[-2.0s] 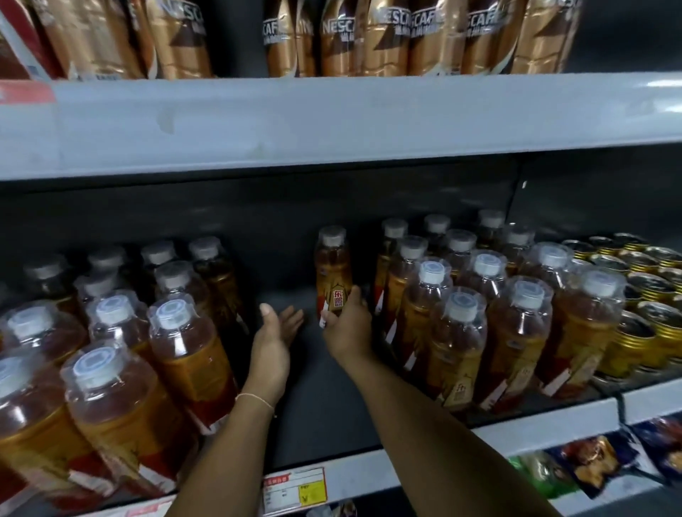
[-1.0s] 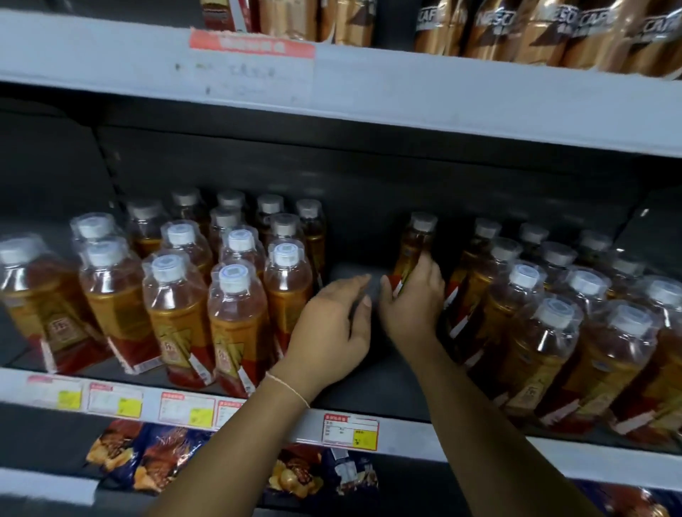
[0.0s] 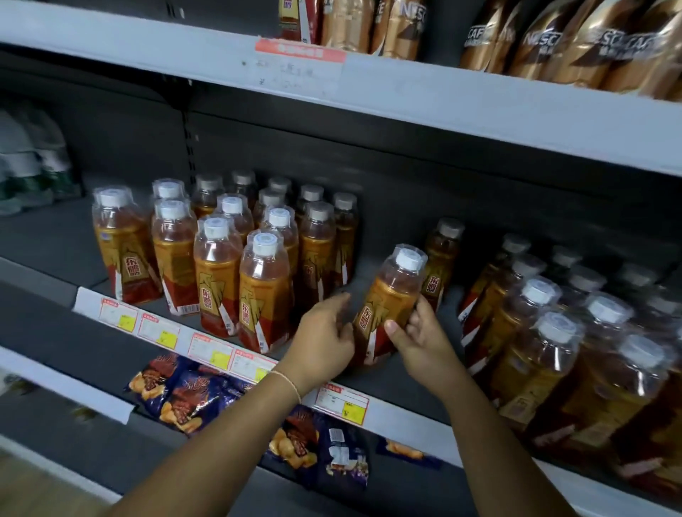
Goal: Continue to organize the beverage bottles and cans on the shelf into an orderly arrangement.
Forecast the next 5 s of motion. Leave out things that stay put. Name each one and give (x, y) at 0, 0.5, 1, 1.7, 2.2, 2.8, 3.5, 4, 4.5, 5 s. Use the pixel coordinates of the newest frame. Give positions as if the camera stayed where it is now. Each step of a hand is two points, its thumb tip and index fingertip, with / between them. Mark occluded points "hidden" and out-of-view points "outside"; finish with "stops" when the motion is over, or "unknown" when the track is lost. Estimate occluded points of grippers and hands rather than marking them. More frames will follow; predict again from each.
amber energy drink bottle: (388, 305) (408, 306) (435, 290) (436, 282) (436, 280) (439, 267) stops
amber energy drink bottle: (264, 292) (264, 292) (264, 292) (264, 292) (264, 292) (264, 292) (274, 296) (351, 311) (423, 320) (432, 315)
left hand: (346, 325)/(352, 293) (392, 348)/(390, 323) (423, 332)/(411, 306) (412, 322)/(406, 287) (410, 319)/(408, 294) (324, 297)/(343, 272) (220, 304)/(238, 282) (336, 358)/(343, 313) (400, 361)/(410, 322) (408, 357)/(412, 313)
right hand: (384, 327)/(394, 292) (405, 319)/(421, 300) (431, 307)/(453, 297) (430, 298)/(442, 297) (429, 300)/(441, 298) (381, 279)/(407, 254) (259, 327)/(292, 282) (344, 342)/(356, 298) (409, 349)/(440, 307) (417, 339)/(447, 318)

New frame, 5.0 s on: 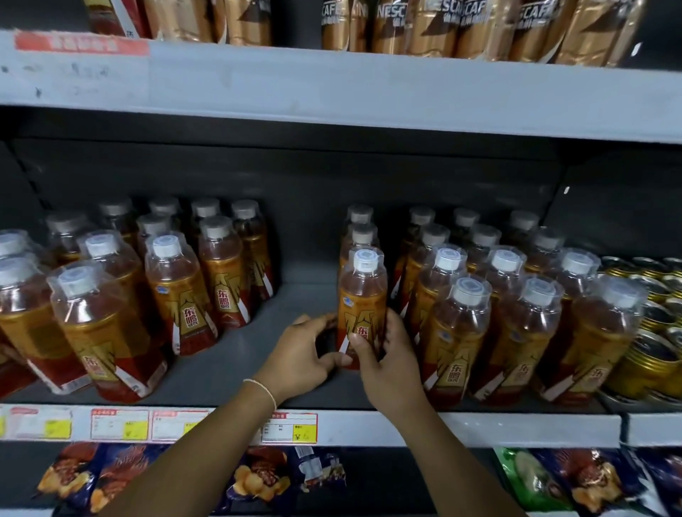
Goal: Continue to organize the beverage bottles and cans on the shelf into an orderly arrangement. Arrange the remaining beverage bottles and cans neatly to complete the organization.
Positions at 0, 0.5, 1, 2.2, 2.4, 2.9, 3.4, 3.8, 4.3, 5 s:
amber energy drink bottle: (361, 306) (362, 299) (361, 297) (364, 264) stops
amber energy drink bottle: (107, 335) (107, 335) (107, 335) (99, 337) (109, 336) (242, 339) (351, 337) (369, 337) stops
left hand: (349, 355)/(343, 309) (350, 346)/(336, 302) (350, 343)/(335, 301) (24, 386)/(50, 351) (54, 390)/(83, 360) (234, 392)/(235, 333) (335, 386)/(339, 348) (353, 381)/(353, 343) (352, 383)/(347, 336) (330, 262)/(364, 275)
right hand: (352, 335)/(378, 304) (357, 330)/(378, 304) (357, 328)/(379, 301) (91, 377)/(136, 324) (101, 377)/(137, 329) (243, 374)/(244, 333) (350, 374)/(363, 324) (360, 374)/(383, 327) (355, 375)/(383, 331) (343, 386)/(389, 328)

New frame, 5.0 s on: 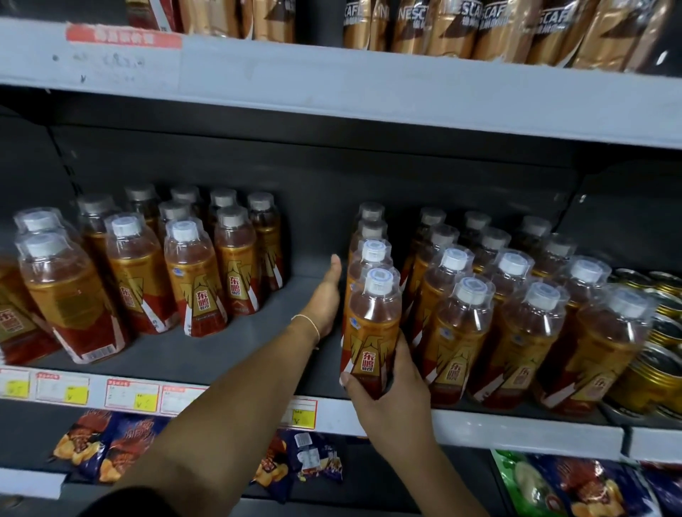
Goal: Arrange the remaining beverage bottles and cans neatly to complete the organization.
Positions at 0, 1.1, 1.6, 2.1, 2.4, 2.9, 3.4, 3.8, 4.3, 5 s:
amber energy drink bottle: (369, 215) (381, 217) (379, 226) stops
amber energy drink bottle: (370, 233) (383, 235) (382, 247) stops
amber energy drink bottle: (371, 257) (387, 258) (383, 273) stops
amber energy drink bottle: (372, 330) (386, 331) stops
amber energy drink bottle: (195, 278) (195, 278) (195, 278) (195, 278) (192, 277) (226, 292) (319, 266) (322, 247) (320, 244) (318, 209)
amber energy drink bottle: (239, 259) (239, 259) (239, 259) (239, 259) (239, 259) (239, 259) (239, 259) (239, 259) (234, 258) (253, 268)
left hand: (339, 256)/(371, 271) (363, 269)/(377, 275) (362, 285)/(373, 284) (224, 282)/(233, 280) (170, 310)/(180, 301) (189, 326)/(218, 311) (275, 304)/(297, 292) (244, 281)/(260, 281) (217, 298)/(224, 279) (228, 296)/(231, 272)
right hand: (343, 376)/(393, 324) (360, 373)/(412, 329) (361, 376)/(413, 334) (263, 340)/(286, 294) (206, 317)/(219, 284) (215, 332)/(241, 308) (305, 301)/(342, 276) (309, 280)/(334, 269) (308, 276)/(341, 263) (254, 296)/(252, 273)

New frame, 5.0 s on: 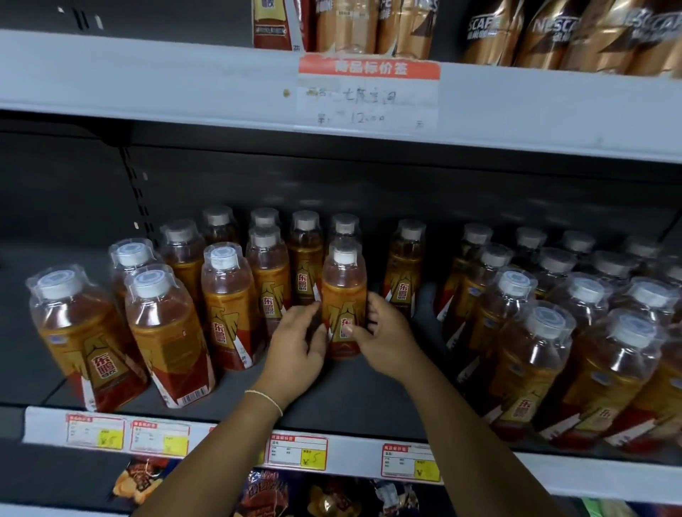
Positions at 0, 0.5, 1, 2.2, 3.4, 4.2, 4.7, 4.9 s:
amber energy drink bottle: (344, 296) (404, 297) (408, 289) (409, 293) (411, 262) stops
amber energy drink bottle: (345, 228) (345, 228) (345, 228) (347, 276) (417, 321) (422, 325) (422, 309) (422, 309)
left hand: (319, 328)/(318, 301) (383, 333)/(388, 301) (385, 324)/(379, 292) (366, 296)/(328, 289) (397, 353)/(388, 329) (334, 339)/(338, 324) (114, 377)/(125, 339) (106, 395)/(122, 351)
right hand: (344, 326)/(344, 302) (389, 321)/(403, 305) (395, 309)/(415, 300) (394, 334)/(423, 305) (412, 358)/(436, 324) (390, 365)/(421, 321) (176, 376)/(206, 326) (136, 386)/(200, 323)

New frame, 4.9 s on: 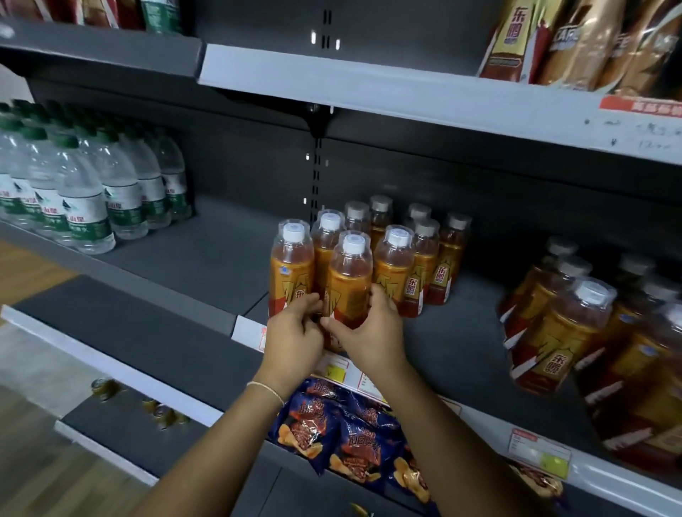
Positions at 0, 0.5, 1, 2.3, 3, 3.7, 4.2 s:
amber energy drink bottle: (547, 261) (547, 261) (547, 261) (547, 261) (547, 261) (568, 251) (562, 258)
amber energy drink bottle: (553, 288) (553, 288) (553, 288) (553, 288) (553, 288) (578, 272) (569, 284)
amber energy drink bottle: (563, 335) (563, 335) (563, 335) (563, 335) (563, 335) (587, 299) (585, 315)
amber energy drink bottle: (348, 288) (425, 323) (535, 360) (563, 368) (562, 372) (579, 377) (583, 376)
left hand: (304, 319)/(315, 291) (388, 362)/(401, 317) (512, 403)/(514, 371) (514, 399)/(518, 353) (522, 286)/(540, 303) (531, 289)/(563, 309) (541, 316)/(563, 331)
right hand: (322, 319)/(362, 286) (413, 363)/(429, 319) (530, 407)/(543, 360) (549, 417)/(562, 385) (529, 416)/(582, 387) (540, 418)/(596, 395) (545, 418)/(600, 394)

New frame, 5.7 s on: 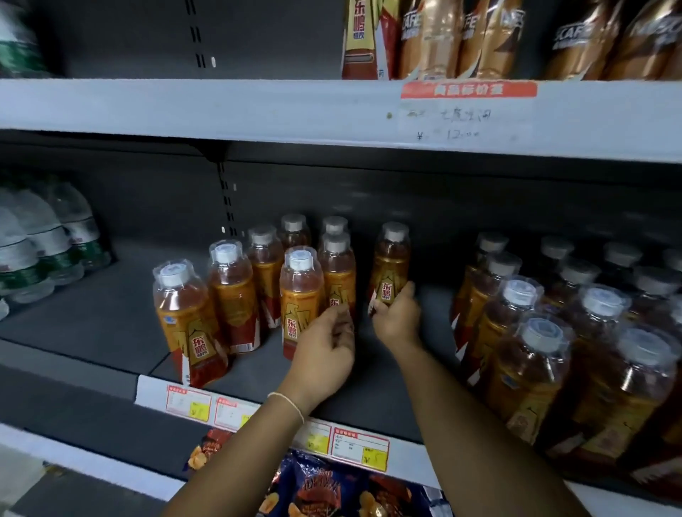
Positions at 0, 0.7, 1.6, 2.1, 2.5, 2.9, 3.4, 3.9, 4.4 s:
amber energy drink bottle: (389, 269) (401, 268) (409, 235) stops
amber energy drink bottle: (338, 272) (338, 272) (401, 300) (406, 274) (406, 256) stops
amber energy drink bottle: (302, 298) (300, 287) (324, 299) (377, 324) (396, 323) (406, 322) stops
left hand: (343, 331)/(350, 304) (303, 319)/(309, 307) (346, 342)/(316, 308) (383, 383)/(373, 336) (394, 378)/(392, 345) (385, 372)/(390, 321) (379, 368)/(395, 314) (377, 290)/(406, 302) (378, 291)/(407, 304)
right hand: (375, 305)/(401, 288) (396, 291)/(425, 274) (391, 337)/(417, 301) (405, 330)/(412, 304) (423, 321)/(407, 321) (392, 362)/(419, 326) (389, 378)/(421, 332) (377, 365)/(419, 323) (380, 365)/(415, 327)

